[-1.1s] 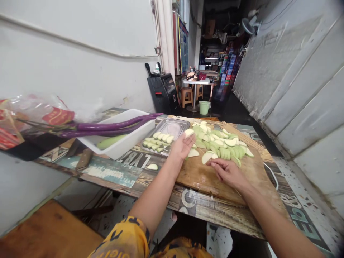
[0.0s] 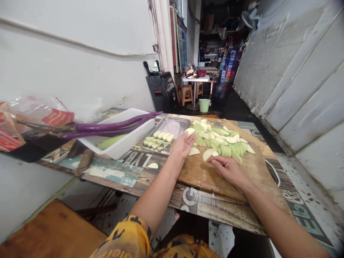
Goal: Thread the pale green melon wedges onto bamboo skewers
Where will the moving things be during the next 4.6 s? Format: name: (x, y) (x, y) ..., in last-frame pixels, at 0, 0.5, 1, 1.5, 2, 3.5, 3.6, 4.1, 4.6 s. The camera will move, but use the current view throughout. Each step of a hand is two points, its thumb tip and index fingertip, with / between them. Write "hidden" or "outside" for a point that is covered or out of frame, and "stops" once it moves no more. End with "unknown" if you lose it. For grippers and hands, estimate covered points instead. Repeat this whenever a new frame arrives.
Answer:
thin bamboo skewer: (202, 147) (203, 147) (201, 149) (203, 149) (205, 148) (238, 142) (238, 143) (214, 145) (203, 152)
pale green melon wedge: (208, 154) (209, 153) (208, 153) (208, 153) (209, 153) (239, 139) (238, 139) (216, 149) (206, 156)
pale green melon wedge: (190, 132) (192, 133) (190, 135) (194, 137) (196, 138) (238, 130) (238, 130) (211, 140) (201, 149)
pale green melon wedge: hidden hidden hidden hidden hidden (214, 154) (213, 152) (196, 133) (188, 133)
left hand: (188, 133)/(188, 131) (191, 134)/(191, 133) (187, 132)/(190, 132) (192, 133)/(192, 134) (195, 135)/(195, 135) (219, 158)/(215, 152) (218, 156)/(213, 149) (193, 133)/(197, 131) (184, 132)/(188, 129)
right hand: (212, 160)/(208, 163) (211, 160)/(207, 164) (211, 159)/(206, 162) (211, 159)/(207, 163) (211, 160)/(208, 164) (239, 146)/(231, 148) (239, 147)/(231, 149) (220, 156)/(214, 159) (210, 163)/(206, 165)

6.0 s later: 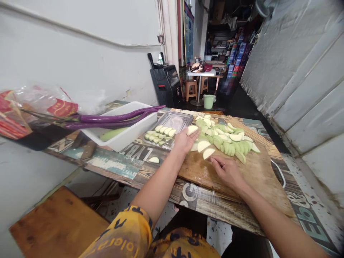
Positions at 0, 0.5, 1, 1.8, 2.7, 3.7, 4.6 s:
thin bamboo skewer: (206, 149) (206, 149) (206, 150) (206, 150) (206, 150) (207, 150) (216, 143)
pale green melon wedge: (209, 153) (208, 153) (208, 153) (208, 153) (208, 153) (209, 153) (217, 146)
pale green melon wedge: (203, 145) (203, 145) (203, 146) (203, 146) (203, 145) (204, 145) (214, 137)
pale green melon wedge: (192, 130) (192, 129) (192, 129) (196, 130) (196, 133) (199, 135) (211, 129)
left hand: (189, 128)/(192, 125) (188, 128)/(192, 125) (189, 128)/(193, 125) (193, 128)/(195, 127) (194, 130)/(196, 129) (198, 132)/(199, 132) (217, 139)/(221, 141)
right hand: (212, 160)/(207, 163) (212, 160)/(207, 163) (212, 160)/(207, 162) (212, 159)/(207, 163) (212, 159)/(207, 161) (212, 158)/(209, 165) (219, 153)/(214, 158)

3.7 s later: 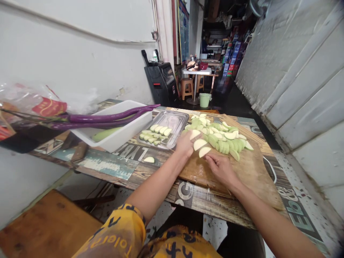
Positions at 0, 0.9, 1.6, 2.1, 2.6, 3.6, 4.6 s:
thin bamboo skewer: (202, 148) (211, 142) (205, 145) (206, 147) (206, 148) (227, 136) (244, 134)
pale green melon wedge: (204, 151) (212, 145) (207, 149) (207, 151) (207, 150) (227, 139) (244, 137)
pale green melon wedge: (199, 144) (208, 136) (203, 140) (205, 141) (204, 143) (226, 131) (244, 130)
pale green melon wedge: (195, 134) (206, 128) (199, 131) (198, 134) (200, 133) (225, 123) (245, 122)
left hand: (194, 131)/(194, 131) (212, 138)/(215, 140) (202, 130)/(206, 133) (205, 135)/(207, 137) (197, 129)/(204, 133) (200, 131)/(200, 126) (212, 145)/(206, 138)
right hand: (207, 157)/(204, 164) (213, 151)/(209, 156) (210, 154)/(206, 158) (209, 155)/(205, 160) (210, 155)/(205, 160) (228, 145)/(221, 148) (243, 141)/(233, 143)

